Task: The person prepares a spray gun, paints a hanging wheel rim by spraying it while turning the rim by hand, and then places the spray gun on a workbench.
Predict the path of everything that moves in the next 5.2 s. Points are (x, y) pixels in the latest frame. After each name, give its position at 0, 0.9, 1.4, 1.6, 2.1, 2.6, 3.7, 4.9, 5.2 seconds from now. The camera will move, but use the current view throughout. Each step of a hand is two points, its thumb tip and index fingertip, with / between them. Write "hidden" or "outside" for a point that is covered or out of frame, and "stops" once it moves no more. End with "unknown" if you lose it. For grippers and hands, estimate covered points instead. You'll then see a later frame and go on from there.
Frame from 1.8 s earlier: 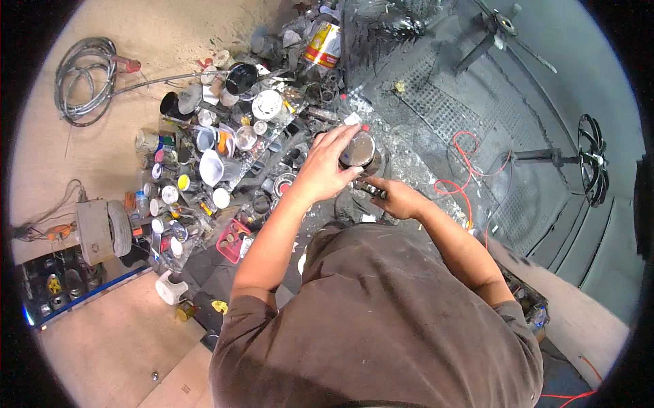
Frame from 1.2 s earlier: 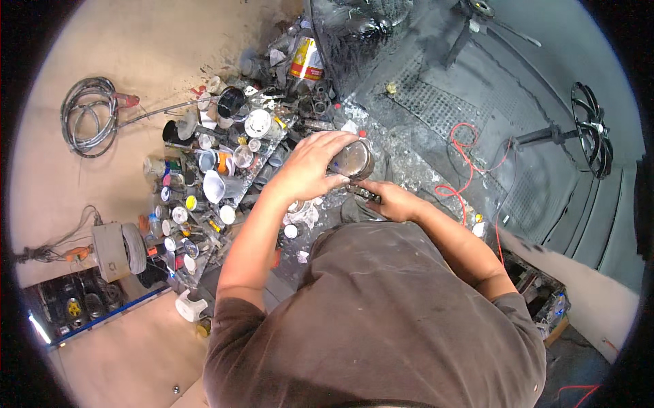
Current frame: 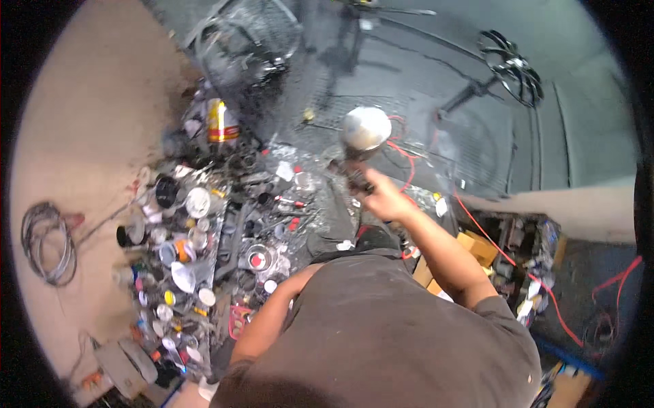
spray gun with metal cup: (360, 158) (450, 88) (473, 153) (492, 154) (526, 105) (512, 61) (538, 112) (511, 64) (519, 59)
left hand: (329, 279)/(335, 272) (404, 138)/(400, 136) (458, 146)/(454, 154) (475, 144)/(473, 147) (460, 96)/(462, 107) (483, 55)/(483, 58) (505, 103)/(517, 96) (466, 34)/(460, 39) (483, 38)/(474, 29)
right hand: (354, 191)/(349, 162) (446, 110)/(439, 92) (468, 165)/(469, 153) (487, 157)/(489, 150) (513, 102)/(518, 103) (501, 59)/(503, 61) (526, 109)/(530, 110) (506, 63)/(503, 64) (510, 56)/(512, 59)

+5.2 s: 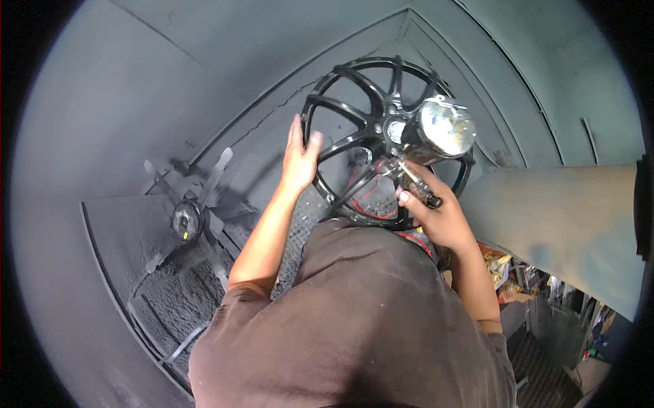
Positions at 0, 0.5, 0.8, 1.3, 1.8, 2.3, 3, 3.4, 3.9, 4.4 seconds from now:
spray gun with metal cup: (419, 155) (428, 160) (435, 158) (452, 107) (480, 198) (450, 219) (453, 234) (450, 231) (447, 230) (444, 225)
black spoked wheel rim: (393, 133) (393, 129) (393, 129) (394, 130) (399, 127) (410, 140) (405, 144) (394, 137) (412, 141) (407, 135)
left hand: (326, 142)/(297, 117) (362, 144)/(384, 90) (369, 70)/(364, 31) (330, 128)/(329, 114) (356, 132)/(349, 121) (273, 123)/(274, 113) (340, 163)/(326, 149) (357, 144)/(336, 140) (357, 219)/(354, 187) (369, 227)/(373, 209)
right hand: (402, 197)/(404, 167) (416, 198)/(417, 166) (417, 194)/(418, 165) (427, 139)/(432, 119) (459, 223)/(465, 206) (439, 258)/(434, 227) (442, 272)/(437, 241) (439, 270)/(436, 238) (437, 268)/(432, 235) (434, 265)/(429, 232)

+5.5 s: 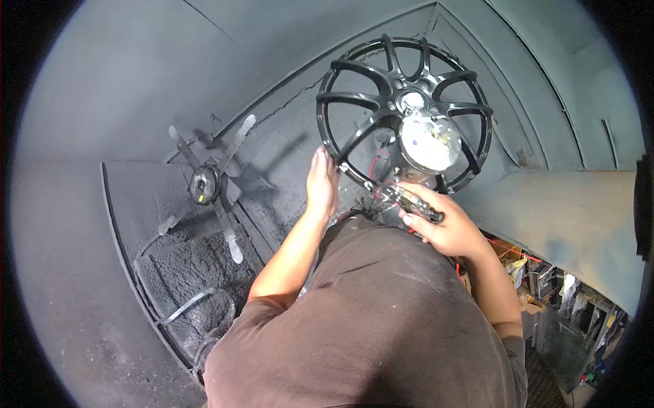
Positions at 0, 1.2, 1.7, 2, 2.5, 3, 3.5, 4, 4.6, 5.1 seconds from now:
spray gun with metal cup: (417, 178) (524, 221) (507, 254) (495, 259) (514, 246) (473, 178) (438, 163) (481, 231) (469, 262) (504, 248)
left hand: (321, 151)/(326, 144) (470, 269)/(463, 263) (460, 301)/(456, 295) (454, 304)/(447, 300) (458, 302)/(459, 292) (409, 236)/(423, 221) (371, 148)/(386, 87) (309, 243)/(309, 245) (339, 131)/(339, 125) (347, 145)/(351, 136)
right hand: (408, 218)/(402, 189) (496, 235)/(510, 212) (483, 284)/(495, 253) (472, 299)/(484, 266) (481, 277)/(496, 236) (431, 194)/(450, 167) (410, 192)/(422, 164) (452, 256)/(464, 226) (444, 286)/(454, 258) (481, 261)/(495, 241)

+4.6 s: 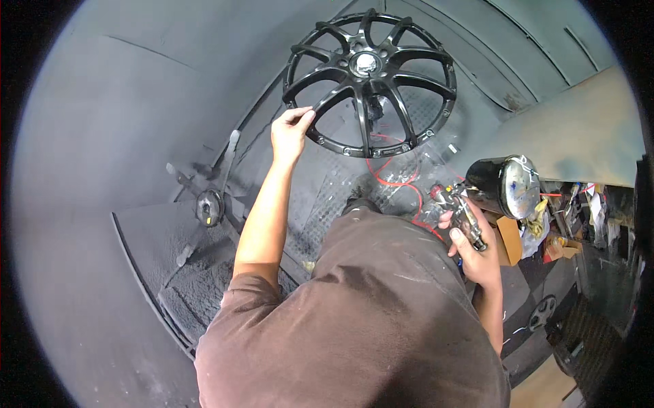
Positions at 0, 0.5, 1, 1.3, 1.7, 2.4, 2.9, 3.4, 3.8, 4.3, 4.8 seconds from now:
spray gun with metal cup: (474, 196) (507, 172) (513, 160) (542, 165) (547, 182) (489, 183) (460, 185) (500, 155) (494, 114) (452, 64) (374, 22)
left hand: (311, 114)/(310, 109) (322, 124)/(324, 115) (321, 113)/(318, 127) (311, 150)/(312, 147) (369, 184)/(372, 184) (442, 172)/(446, 158) (428, 167)/(431, 159) (441, 205)/(433, 201) (483, 217)/(472, 213) (476, 192)/(465, 186) (398, 210)/(427, 203)
right hand: (454, 229)/(458, 198) (487, 193)/(496, 169) (491, 175)/(501, 152) (516, 174)/(532, 160) (521, 184)/(536, 171) (466, 211)/(477, 177) (452, 227)/(452, 195) (477, 185)/(490, 146) (468, 156)/(469, 100) (418, 96)/(419, 59) (365, 51)/(366, 32)

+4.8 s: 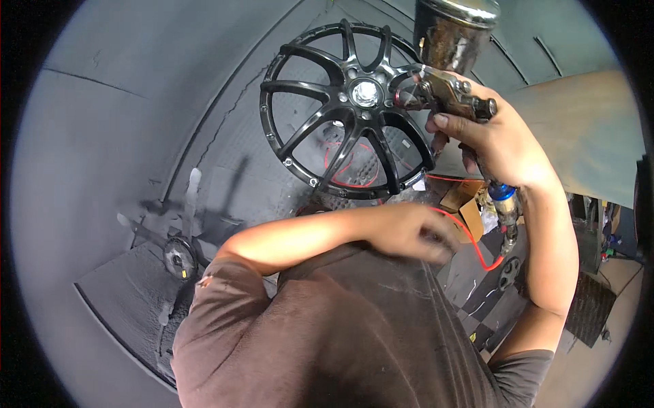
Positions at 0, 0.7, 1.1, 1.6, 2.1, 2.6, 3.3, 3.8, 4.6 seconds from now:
spray gun with metal cup: (446, 84) (424, 74) (434, 74) (421, 51) (438, 71) (438, 60) (432, 52) (430, 52) (464, 91)
black spoked wheel rim: (364, 97) (368, 99) (369, 98) (364, 93) (368, 100) (366, 98) (362, 97) (358, 95) (350, 94)
left hand: (440, 263)/(456, 249) (276, 163)/(280, 142) (282, 174)/(293, 148) (303, 201)/(312, 178) (296, 195)/(300, 165) (316, 220)/(323, 196) (323, 226)/(331, 199) (304, 200)/(306, 180) (309, 200)/(310, 185)
right hand: (439, 123)/(423, 86) (418, 108)/(406, 89) (428, 112)/(416, 97) (419, 84)/(407, 72) (433, 107)/(418, 90) (432, 95)/(420, 77) (427, 80)/(417, 66) (425, 80)/(413, 62) (468, 134)/(451, 90)

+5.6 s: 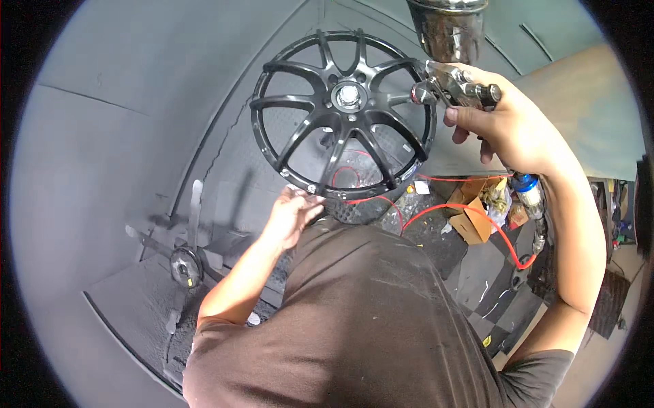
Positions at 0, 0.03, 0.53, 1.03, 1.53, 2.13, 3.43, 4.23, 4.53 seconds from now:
spray gun with metal cup: (452, 76) (450, 76) (437, 84) (426, 87) (411, 82) (409, 65) (553, 185) (556, 182) (558, 191)
black spoked wheel rim: (347, 100) (347, 100) (351, 99) (355, 101) (355, 100) (356, 99) (405, 106) (372, 100) (374, 100)
left hand: (304, 203)/(306, 187) (311, 206)/(312, 190) (294, 194)/(292, 174) (336, 233)/(342, 205) (327, 217)/(331, 194) (328, 219)/(335, 201) (375, 246)/(391, 236) (356, 213)/(364, 197) (356, 214)/(365, 196)
right hand: (453, 118)/(437, 80) (451, 117)/(436, 79) (442, 128)/(424, 99) (438, 135)/(409, 101) (422, 127)/(399, 104) (417, 106)/(407, 102) (538, 217)/(542, 175) (542, 200)/(544, 173) (542, 218)/(545, 182)

